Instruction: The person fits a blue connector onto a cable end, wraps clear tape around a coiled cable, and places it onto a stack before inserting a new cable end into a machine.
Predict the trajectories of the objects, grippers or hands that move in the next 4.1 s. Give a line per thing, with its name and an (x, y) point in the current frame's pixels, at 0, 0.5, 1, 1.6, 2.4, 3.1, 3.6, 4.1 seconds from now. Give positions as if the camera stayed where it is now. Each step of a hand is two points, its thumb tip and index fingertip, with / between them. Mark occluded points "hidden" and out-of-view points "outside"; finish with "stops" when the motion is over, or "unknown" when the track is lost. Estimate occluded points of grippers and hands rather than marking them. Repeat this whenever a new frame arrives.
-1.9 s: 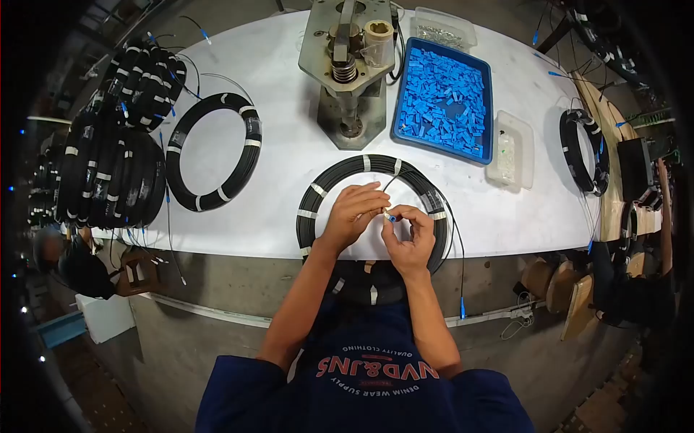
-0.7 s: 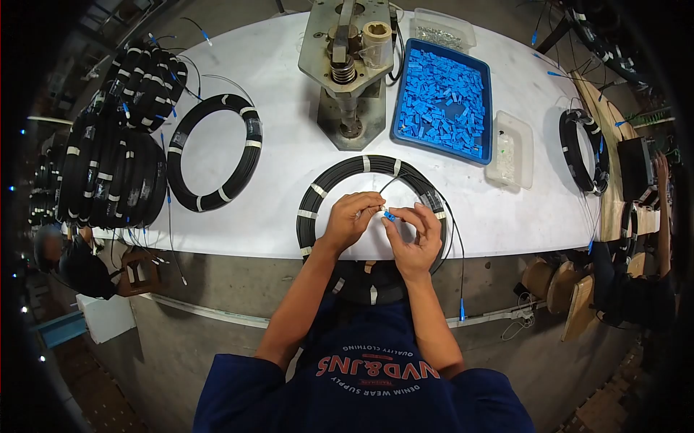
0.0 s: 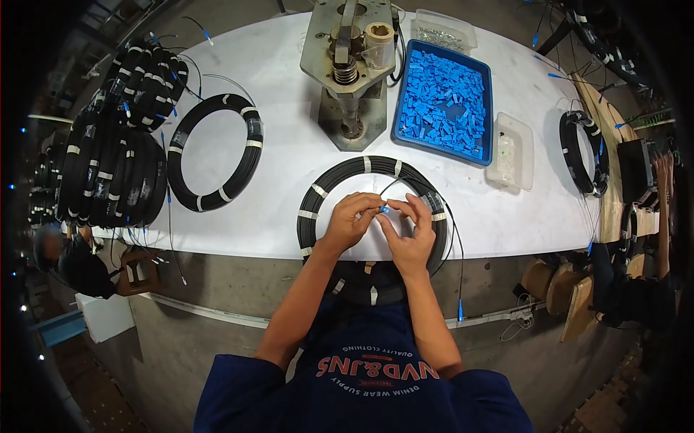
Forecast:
blue connector housing: (385, 209) (388, 208) (386, 201) (384, 201) (399, 209) (359, 195) (363, 177) (363, 183)
left hand: (374, 210)/(380, 206) (375, 209)/(381, 207) (376, 210)/(381, 208) (375, 211)/(382, 210) (382, 210)/(386, 199) (368, 199)/(374, 190) (361, 189)/(358, 173) (356, 185)/(359, 176)
right hand: (381, 217)/(409, 196) (382, 214)/(394, 200) (382, 207)/(388, 199) (380, 207)/(386, 201) (397, 212)/(400, 205) (379, 201)/(385, 183) (381, 190)/(382, 184) (381, 192)/(381, 188)

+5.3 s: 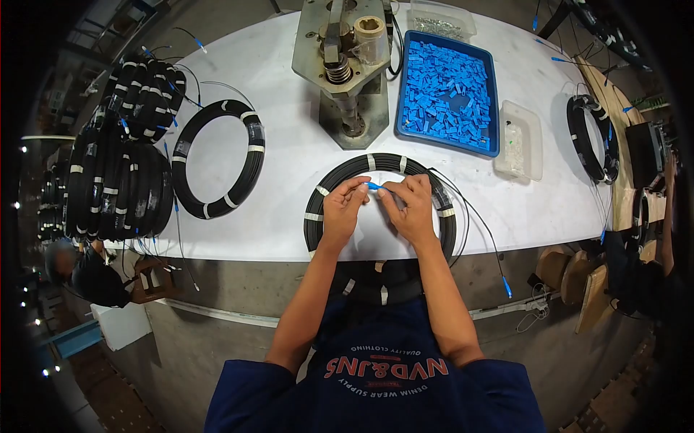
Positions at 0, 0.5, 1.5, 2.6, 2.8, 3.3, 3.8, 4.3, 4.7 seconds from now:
black coiled cable: (380, 223) (380, 223) (380, 223) (380, 222) (379, 222) (381, 221) (401, 221) (420, 212) (443, 197)
blue connector housing: (372, 186) (372, 186) (373, 187) (371, 191) (371, 191) (379, 189) (436, 183) (492, 184) (492, 181)
left hand: (365, 188)/(369, 180) (366, 188)/(369, 180) (366, 187)/(370, 183) (376, 197)/(374, 189) (377, 198)/(375, 189) (383, 196)/(383, 186) (436, 188)/(440, 179) (493, 184)/(498, 179) (491, 182)/(496, 179)
right hand: (382, 194)/(385, 189) (382, 193)/(385, 188) (386, 194)/(388, 188) (387, 194)/(387, 189) (386, 194)/(386, 190) (388, 194)/(388, 186) (444, 185)/(447, 176) (485, 191)/(490, 186) (494, 195)/(497, 188)

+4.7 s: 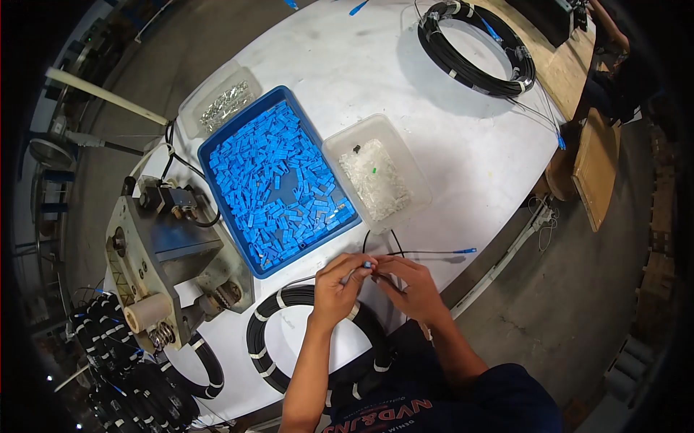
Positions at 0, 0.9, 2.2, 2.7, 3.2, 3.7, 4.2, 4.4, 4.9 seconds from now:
black coiled cable: (318, 344) (317, 332) (312, 356) (306, 385) (308, 396) (307, 406) stops
blue connector housing: (368, 265) (378, 266) (361, 302) (324, 346) (331, 355) (330, 364) (328, 361) (326, 358) (336, 361)
small clear dust cap: hidden hidden (363, 285) (329, 347) (332, 355) (329, 361) (327, 355) (330, 358) (342, 361)
left hand: (367, 268)/(371, 259) (378, 272)/(379, 260) (359, 307)/(360, 301) (325, 351)/(324, 337) (327, 358)/(322, 342) (323, 368)/(320, 357) (322, 367)/(318, 356) (322, 363)/(317, 353) (329, 364)/(324, 358)
right hand: (380, 278)/(377, 270) (377, 211)/(373, 206) (366, 292)/(366, 284) (338, 354)/(329, 338) (342, 361)/(334, 348) (341, 366)/(331, 353) (337, 361)/(328, 346) (333, 368)/(325, 344) (345, 369)/(346, 346)

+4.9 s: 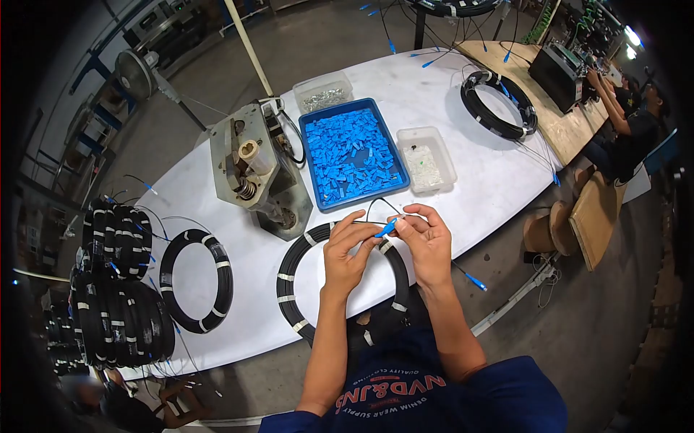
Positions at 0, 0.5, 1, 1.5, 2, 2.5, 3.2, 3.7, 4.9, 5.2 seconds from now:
black coiled cable: (344, 289) (348, 289) (348, 287) (349, 287) (348, 288) (347, 288) (342, 287) (341, 293) (338, 297) (325, 288)
blue connector housing: (390, 226) (387, 218) (388, 215) (389, 215) (389, 217) (333, 224) (287, 237) (273, 268) (255, 229) (251, 166)
strip of white tape: (286, 277) (286, 277) (286, 277) (286, 277) (286, 277) (284, 277) hidden hidden (285, 312) (268, 307)
left hand: (380, 239)/(379, 230) (383, 238)/(380, 234) (382, 235)/(380, 234) (384, 236)/(381, 233) (383, 237)/(381, 234) (331, 227)/(334, 223) (293, 242)/(302, 240) (280, 266)/(285, 258) (293, 313)/(270, 292) (280, 311)/(251, 281)
right hand: (399, 223)/(403, 208) (390, 222)/(402, 196) (389, 222)/(397, 196) (390, 223)/(394, 201) (392, 224)/(393, 209) (381, 248)/(403, 218) (381, 257)/(384, 239) (364, 246)/(361, 225) (377, 251)/(375, 225) (384, 251)/(393, 214)

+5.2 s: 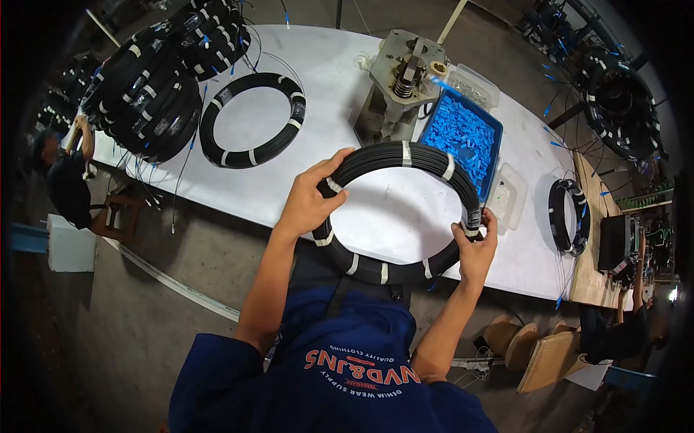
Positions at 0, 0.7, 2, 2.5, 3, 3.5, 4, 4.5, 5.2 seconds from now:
black coiled cable: (396, 212) (397, 158) (394, 146) (394, 144) (392, 145) (391, 147) (392, 146) (395, 127) (379, 120)
blue connector housing: (438, 81) (532, 105) (558, 154) (567, 179) (555, 219) (544, 227) (532, 231) (530, 199) (511, 175)
strip of white tape: (333, 185) (362, 113) (370, 95) (374, 90) (372, 94) (373, 92) (374, 94) (373, 89) (368, 87)
left hand: (346, 197)/(348, 152) (366, 121)/(395, 84) (356, 116)/(352, 93) (375, 92)/(377, 76) (360, 81)/(367, 77) (364, 85)/(364, 78) (368, 84)/(366, 83) (365, 95)/(362, 88) (365, 95)/(358, 87)
right hand: (454, 226)/(480, 208) (445, 194)/(472, 191) (435, 188)/(463, 191) (439, 196)/(464, 198) (455, 210)/(459, 213) (452, 219)/(467, 230) (450, 222)/(474, 227) (476, 213)/(501, 213) (373, 78)/(368, 80)

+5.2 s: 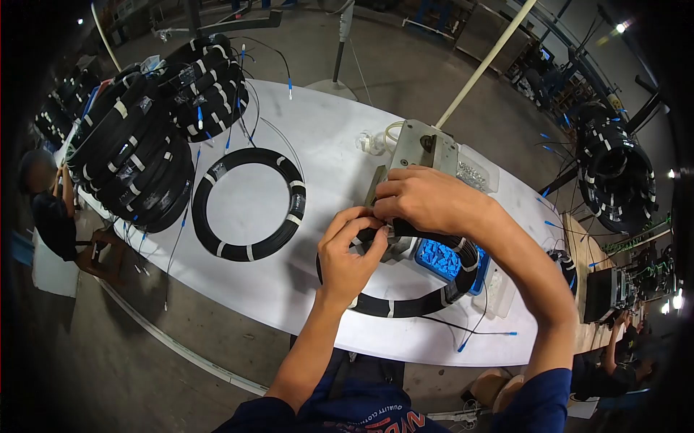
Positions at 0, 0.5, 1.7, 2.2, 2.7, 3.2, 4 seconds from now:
blue connector housing: (514, 333) (502, 330) (512, 356) hidden hidden hidden (527, 325)
strip of white tape: (388, 228) (389, 226) (390, 225) (392, 214) hidden hidden hidden
left hand: (382, 232)/(376, 222) (386, 233)/(375, 216) (387, 218)/(384, 215) (389, 222)/(387, 222) (386, 257)/(386, 256) (371, 252)/(361, 260) (375, 203)/(376, 209)
right hand: (394, 217)/(388, 215) (394, 225)/(390, 212) (392, 208)/(394, 202) (398, 198)/(398, 191) (399, 193)/(399, 187) (410, 187)/(408, 178) (381, 235)/(387, 205)

